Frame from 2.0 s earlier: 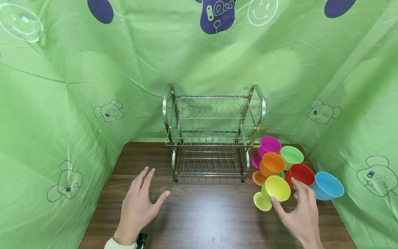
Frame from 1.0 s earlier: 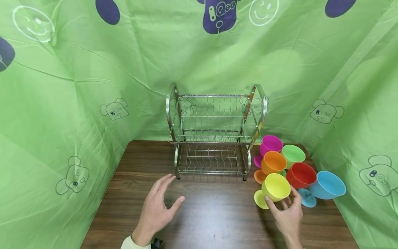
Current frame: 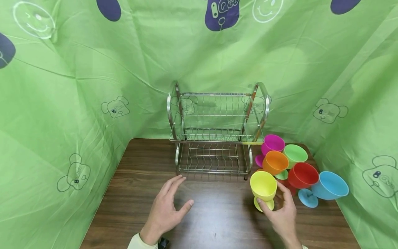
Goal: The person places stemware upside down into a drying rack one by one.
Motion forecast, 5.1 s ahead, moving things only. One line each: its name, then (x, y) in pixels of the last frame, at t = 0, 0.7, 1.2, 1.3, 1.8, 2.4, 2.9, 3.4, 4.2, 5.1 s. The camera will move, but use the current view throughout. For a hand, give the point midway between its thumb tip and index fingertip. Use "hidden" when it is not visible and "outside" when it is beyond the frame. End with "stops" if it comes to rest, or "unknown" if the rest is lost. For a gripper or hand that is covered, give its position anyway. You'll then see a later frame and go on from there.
yellow plastic goblet: (264, 190) (249, 191) (238, 194) (235, 195) (230, 198) (226, 200) (223, 199) (228, 195) (233, 191) (235, 193)
left hand: (188, 191) (196, 194) (207, 197) (211, 197) (223, 199) (220, 201) (218, 199) (217, 198) (218, 195) (216, 199)
right hand: (267, 192) (250, 194) (239, 199) (237, 199) (228, 200) (221, 204) (222, 203) (235, 202) (243, 196) (241, 196)

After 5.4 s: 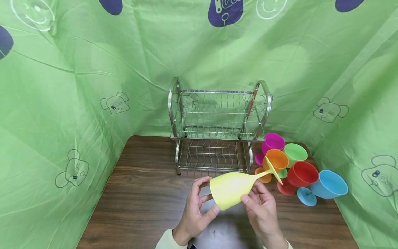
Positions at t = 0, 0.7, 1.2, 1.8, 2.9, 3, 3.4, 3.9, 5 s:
yellow plastic goblet: (237, 188) (233, 165) (221, 132) (195, 107) (187, 115) stops
left hand: (213, 193) (187, 174) (173, 162) (176, 156) stops
right hand: (243, 189) (240, 165) (226, 128) (196, 103) (186, 114) (186, 113) (187, 112) (191, 112) (279, 146)

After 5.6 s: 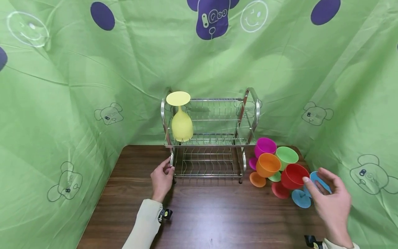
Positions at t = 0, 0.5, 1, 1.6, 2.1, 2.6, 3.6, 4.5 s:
blue plastic goblet: (316, 185) (316, 185) (320, 189) (318, 188) (325, 191) (336, 192) (255, 189) (221, 194)
left hand: (170, 163) (170, 163) (170, 164) (170, 164) (170, 164) (170, 164) (198, 184) (214, 194)
right hand: (314, 175) (336, 191) (330, 192) (325, 191) (334, 195) (345, 196) (257, 190) (217, 202)

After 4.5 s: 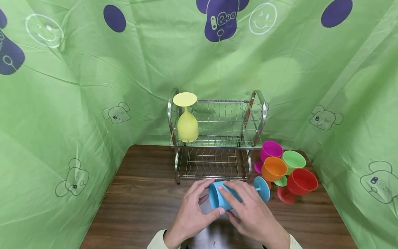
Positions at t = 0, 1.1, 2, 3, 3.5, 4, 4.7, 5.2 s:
blue plastic goblet: (226, 195) (227, 187) (232, 189) (240, 175) (231, 153) (222, 128) (210, 120) (211, 121)
left hand: (219, 195) (212, 190) (209, 193) (196, 180) (177, 171) (174, 168) (175, 164) (175, 165)
right hand: (222, 203) (235, 194) (237, 189) (246, 175) (238, 152) (227, 126) (212, 116) (211, 117)

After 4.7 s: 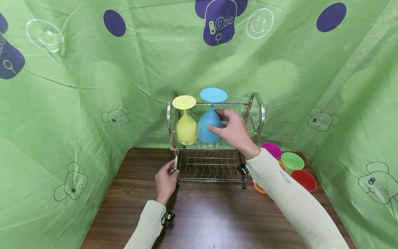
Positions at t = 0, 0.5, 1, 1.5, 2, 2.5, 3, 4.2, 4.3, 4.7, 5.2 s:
orange plastic goblet: (261, 188) (261, 188) (261, 188) (261, 188) (261, 188) (261, 188) (261, 188) (261, 188) (261, 188) (274, 174) (274, 173)
right hand: (212, 118) (211, 119) (210, 125) (211, 124) (226, 123) (261, 137) (288, 165) (279, 179) (278, 179) (275, 175) (275, 175)

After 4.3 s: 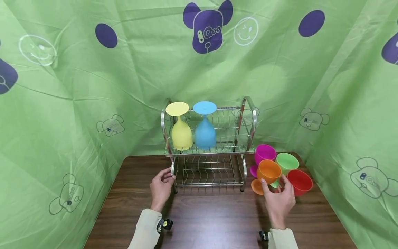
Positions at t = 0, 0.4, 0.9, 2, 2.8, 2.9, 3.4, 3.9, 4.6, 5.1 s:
orange plastic goblet: (267, 174) (267, 174) (267, 174) (266, 175) (231, 192) (229, 195) (224, 202) (224, 201) (222, 192) (227, 193)
left hand: (171, 173) (172, 173) (172, 174) (170, 177) (205, 196) (209, 198) (215, 204) (214, 204) (202, 197) (205, 199)
right hand: (273, 179) (270, 176) (270, 176) (270, 179) (230, 196) (228, 201) (219, 210) (220, 210) (234, 197) (234, 196)

